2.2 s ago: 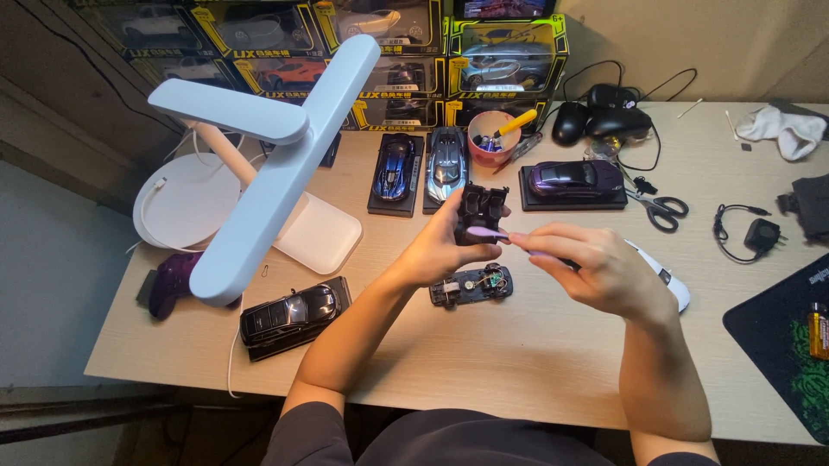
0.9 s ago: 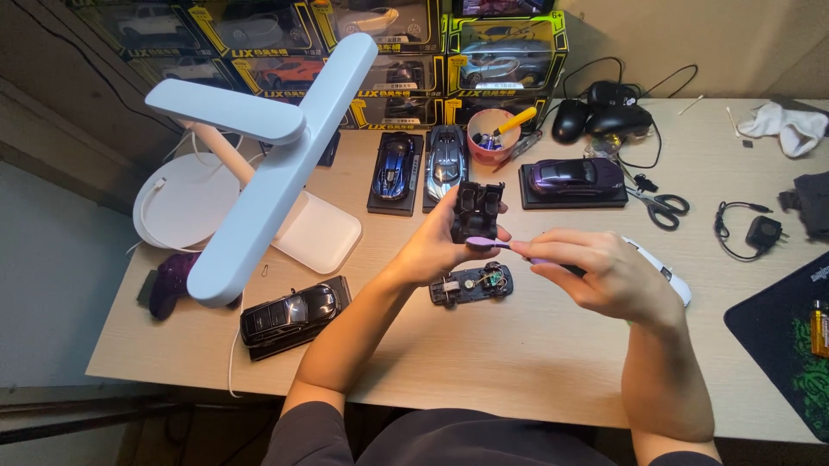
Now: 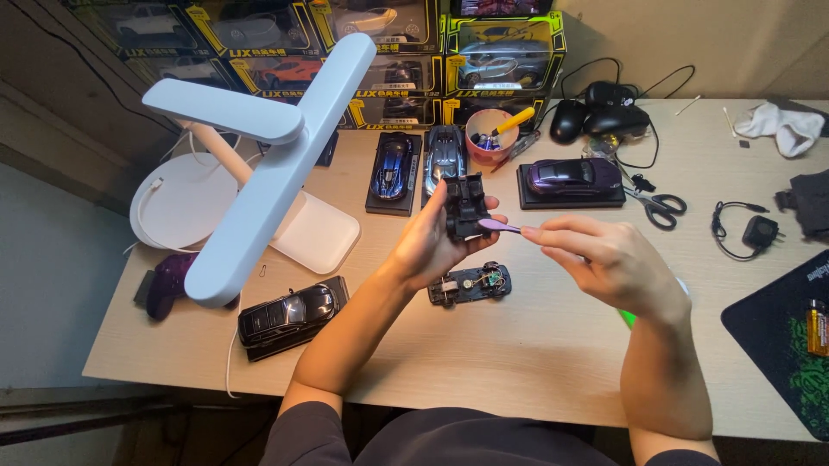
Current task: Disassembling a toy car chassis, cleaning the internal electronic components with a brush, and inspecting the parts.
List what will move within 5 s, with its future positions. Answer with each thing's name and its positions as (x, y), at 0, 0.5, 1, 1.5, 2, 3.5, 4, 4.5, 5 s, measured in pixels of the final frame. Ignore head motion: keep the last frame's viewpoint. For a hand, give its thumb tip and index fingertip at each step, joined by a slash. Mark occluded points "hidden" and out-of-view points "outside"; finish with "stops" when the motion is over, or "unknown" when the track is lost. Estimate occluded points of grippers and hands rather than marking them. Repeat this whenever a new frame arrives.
black toy car seat interior: (466, 207) (461, 203) (467, 217) (469, 217) (478, 229) (482, 225) (484, 221) (480, 212) (478, 204)
purple toothbrush: (539, 237) (539, 238) (524, 248) (536, 231) (540, 227) (533, 236) (540, 228) (533, 233) (554, 211)
left hand: (442, 182)/(486, 190) (450, 180)/(470, 191) (465, 192)/(474, 204) (466, 192)/(474, 202) (485, 214)/(489, 211) (502, 250)/(503, 201) (502, 253)/(491, 190) (496, 242)/(482, 188) (485, 221)/(487, 188)
right hand: (539, 244)/(531, 247) (547, 256)/(532, 234) (526, 250)/(515, 259) (536, 238)/(526, 240) (536, 234)/(519, 224) (532, 247)/(514, 230) (536, 235)/(522, 225) (537, 236)/(523, 237) (553, 221)/(541, 204)

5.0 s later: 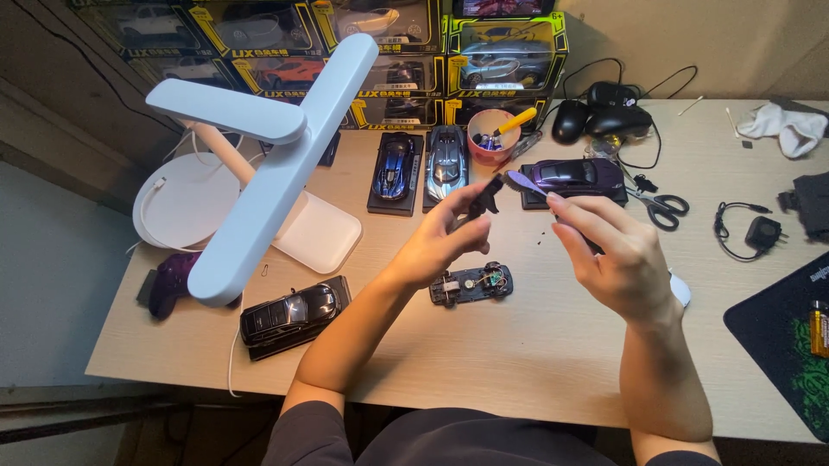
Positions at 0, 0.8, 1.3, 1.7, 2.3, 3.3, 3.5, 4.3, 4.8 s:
black toy car seat interior: (481, 205) (484, 223) (485, 219) (485, 223) (486, 214) (462, 180) (461, 181) (487, 198) (492, 201)
purple toothbrush: (557, 211) (544, 226) (542, 233) (543, 234) (534, 239) (513, 233) (514, 232) (545, 214) (546, 221)
left hand: (488, 221)/(489, 188) (499, 237)/(496, 206) (498, 244)/(494, 200) (473, 209)/(499, 205) (468, 198)/(489, 206) (444, 189)/(452, 169) (443, 195)/(450, 173) (476, 205)/(485, 176) (482, 209)/(490, 184)
right hand: (556, 221)/(544, 204) (549, 241)/(535, 220) (546, 251)/(532, 226) (547, 247)/(535, 225) (543, 251)/(524, 233) (513, 245)/(495, 235) (516, 243)/(499, 240) (544, 224)/(531, 217) (545, 229)/(532, 222)

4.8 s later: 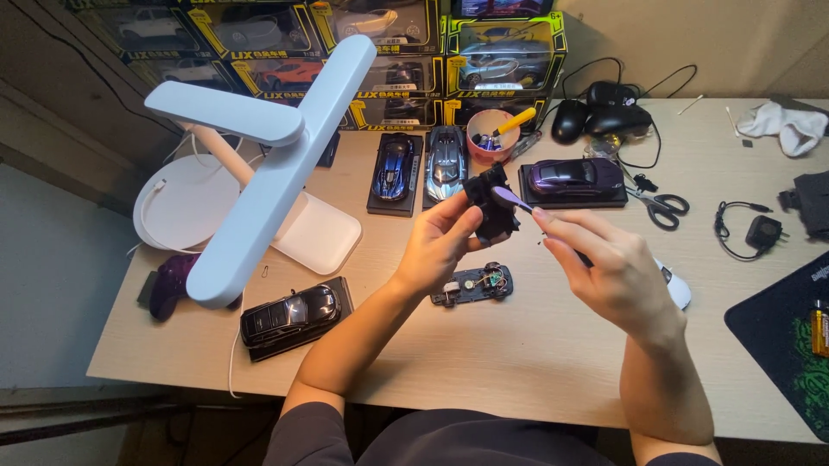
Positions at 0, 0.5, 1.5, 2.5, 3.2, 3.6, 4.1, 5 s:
black toy car seat interior: (491, 202) (500, 215) (502, 217) (498, 213) (494, 206) (473, 191) (506, 216) (471, 216)
purple toothbrush: (544, 221) (549, 219) (548, 220) (560, 228) (542, 228) (529, 241) (560, 219) (581, 226)
left hand: (480, 210)/(488, 184) (485, 221)/(506, 199) (486, 221)/(509, 205) (478, 214)/(501, 197) (474, 212)/(494, 194) (455, 193)/(468, 171) (493, 218)/(505, 188) (478, 239)/(467, 190)
right hand: (544, 230)/(531, 223) (551, 236)/(541, 210) (551, 238)/(540, 211) (565, 249)/(556, 221) (544, 250)/(531, 222) (533, 256)/(513, 247) (553, 235)/(544, 209) (592, 243)/(578, 205)

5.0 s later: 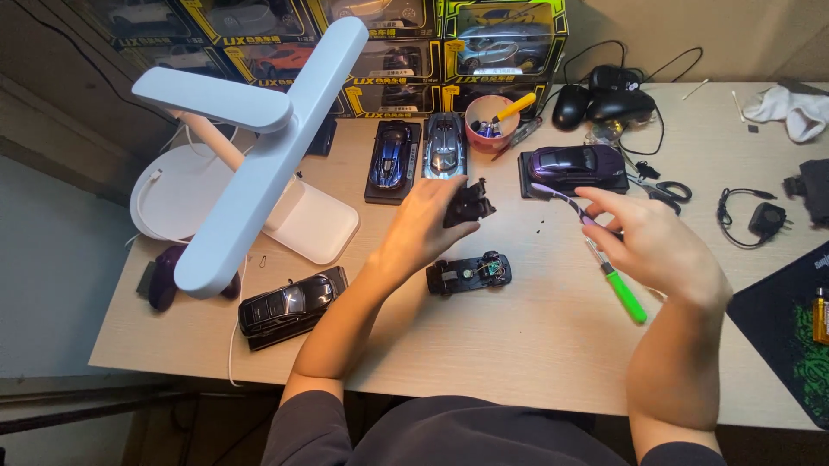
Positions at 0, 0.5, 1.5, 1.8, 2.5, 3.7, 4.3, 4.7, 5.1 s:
black toy car seat interior: (468, 205) (473, 276) (479, 274) (478, 275) (465, 217) (502, 235) (502, 235) (495, 226) (492, 214)
purple toothbrush: (579, 214) (550, 245) (519, 239) (519, 241) (527, 257) stops
toy car chassis with circuit board: (469, 273) (483, 274) (488, 271) (487, 273) (479, 201) (503, 216) (501, 216) (496, 209) (496, 197)
left hand: (475, 228)/(463, 178) (458, 290)/(468, 256) (460, 290)/(468, 263) (463, 287)/(466, 264) (481, 228)/(454, 212) (484, 204)/(489, 211) (487, 205)/(486, 211) (480, 194)/(482, 199) (481, 203)/(483, 180)
right hand: (590, 230)/(576, 193) (554, 244)/(543, 234) (517, 235)/(519, 228) (513, 232)/(514, 219) (477, 218)/(482, 241) (511, 205)/(509, 219) (510, 199)/(501, 209) (507, 192)/(495, 204) (505, 209)/(489, 181)

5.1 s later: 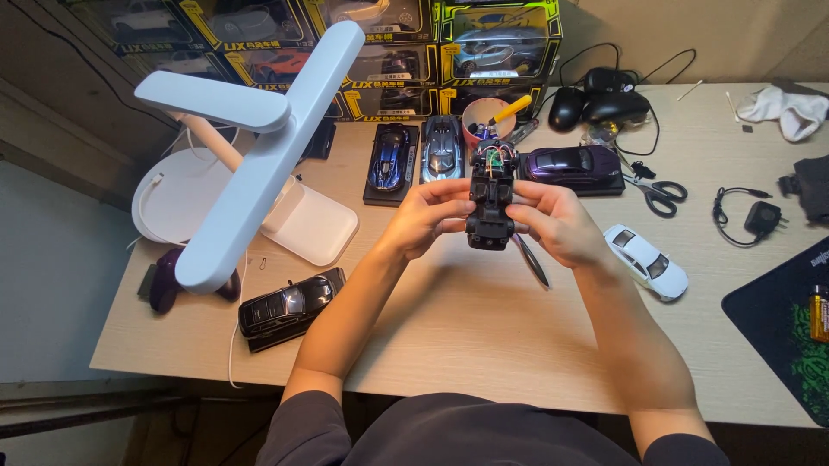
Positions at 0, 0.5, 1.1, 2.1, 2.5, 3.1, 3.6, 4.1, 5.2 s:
black toy car seat interior: (490, 214) (490, 216) (493, 213) (494, 208) (497, 211) (502, 227) (504, 233) (499, 246) (498, 250)
toy car chassis with circuit board: (492, 195) (492, 199) (495, 198) (496, 192) (498, 194) (503, 207) (501, 212) (498, 225) (496, 228)
left hand: (479, 202)/(480, 180) (477, 207)/(479, 186) (492, 214)/(489, 190) (491, 215)/(483, 192) (486, 202)/(484, 197) (490, 224)/(489, 211) (487, 202)/(491, 207) (488, 214)/(486, 223) (488, 210)/(479, 230)
right hand: (502, 208)/(487, 181) (506, 210)/(491, 192) (504, 226)/(493, 179) (499, 222)/(496, 174) (501, 219)/(497, 175) (512, 195)/(506, 207) (512, 200)/(514, 216) (501, 210)/(509, 224) (503, 206)/(505, 228)

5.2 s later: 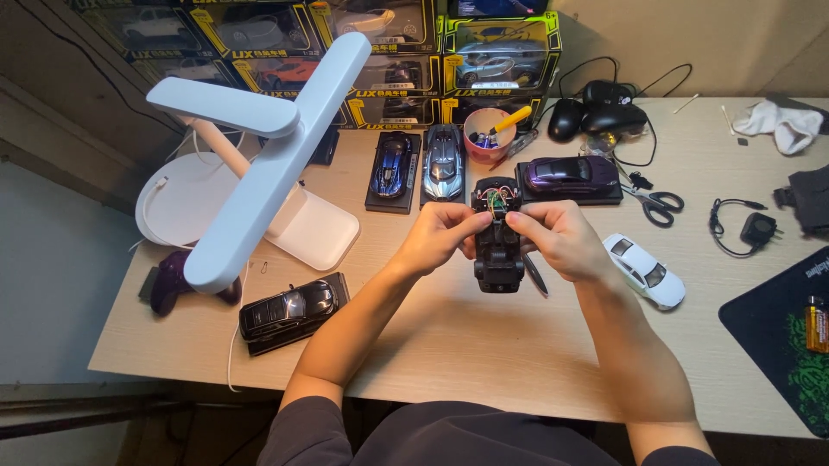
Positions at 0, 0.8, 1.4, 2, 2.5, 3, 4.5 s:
black toy car seat interior: (499, 256) (499, 258) (498, 259) (470, 268) (471, 286) stops
toy car chassis with circuit board: (497, 234) (497, 236) (496, 235) (464, 256) (466, 274) stops
white toy car body: (644, 271) (644, 271) (644, 271) (644, 271) (644, 271) (644, 271) (455, 192)
left hand: (490, 216)/(480, 237) (490, 220)/(480, 239) (489, 225)/(482, 233) (459, 251)/(448, 256) (462, 269)/(452, 277) (471, 259)/(446, 271) (426, 157)/(488, 166)
right hand: (505, 213)/(506, 234) (500, 216)/(504, 236) (498, 215)/(506, 236) (525, 250)/(519, 243) (551, 326)/(545, 313) (660, 292)/(679, 273) (525, 259)/(543, 245)

